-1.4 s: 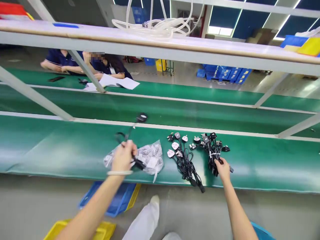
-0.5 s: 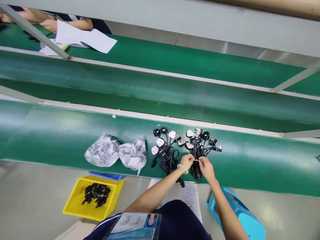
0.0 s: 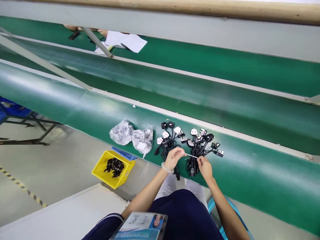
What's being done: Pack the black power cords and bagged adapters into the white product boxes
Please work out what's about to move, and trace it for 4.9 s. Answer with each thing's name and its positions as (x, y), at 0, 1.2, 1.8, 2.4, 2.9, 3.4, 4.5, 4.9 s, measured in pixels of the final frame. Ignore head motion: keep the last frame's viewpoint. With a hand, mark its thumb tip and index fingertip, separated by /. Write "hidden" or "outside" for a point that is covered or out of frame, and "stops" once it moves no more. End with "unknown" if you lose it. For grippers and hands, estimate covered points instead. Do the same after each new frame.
white tie strip: (191, 156) outside stops
black power cord: hidden hidden (195, 158) (203, 173) (209, 175) (231, 182) (255, 172) (242, 175)
black power cord: hidden hidden hidden hidden hidden hidden (230, 200) (258, 216)
left hand: (184, 153)/(184, 154) (164, 146)/(163, 146) (195, 173)/(197, 168) (173, 152)/(172, 150) (191, 173)/(190, 163) (177, 150)/(176, 150) (216, 179)/(210, 165) (237, 198)/(230, 176)
right hand: (198, 159)/(197, 161) (199, 164)/(200, 167) (194, 162)/(195, 162) (200, 170)/(200, 169) (205, 172)/(207, 165) (226, 177)/(229, 177) (243, 178)/(244, 176) (219, 191)/(218, 178)

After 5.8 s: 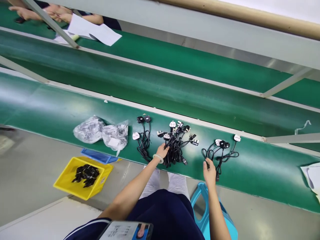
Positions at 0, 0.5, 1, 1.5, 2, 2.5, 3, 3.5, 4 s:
black power cord: hidden (184, 147) (214, 159) (214, 159) (214, 159) (214, 159) hidden hidden hidden
black power cord: hidden (162, 152) (172, 157) (225, 150) (225, 155) stops
black power cord: hidden hidden hidden (179, 151) (193, 151) (204, 152) stops
black power cord: hidden hidden (168, 163) (163, 157) (163, 157) (188, 161) (217, 156) stops
black power cord: hidden hidden (164, 163) (163, 160) (161, 161) (173, 164) (175, 164) (206, 151) (209, 154)
black power cord: hidden hidden hidden hidden hidden (181, 147) (181, 147) (181, 147) (175, 152)
bunch of black power cords: (175, 145) (175, 145) (175, 145) (175, 145) (175, 145) (175, 145) (175, 145) (175, 145) (169, 150)
left hand: (171, 147)/(168, 147) (164, 152)/(165, 148) (172, 159)/(172, 153) (166, 153)/(168, 148) (168, 156)/(167, 151) (181, 163)/(183, 156) (181, 159)/(181, 156) (177, 150)/(173, 144) (173, 147)/(172, 151)
right hand: (205, 162)/(206, 159) (184, 151)/(183, 148) (180, 155)/(180, 153) (213, 157)/(220, 152) (197, 157)/(198, 156) (186, 162)/(187, 160) (193, 162)/(202, 153) (200, 155)/(205, 150) (174, 153)/(175, 152)

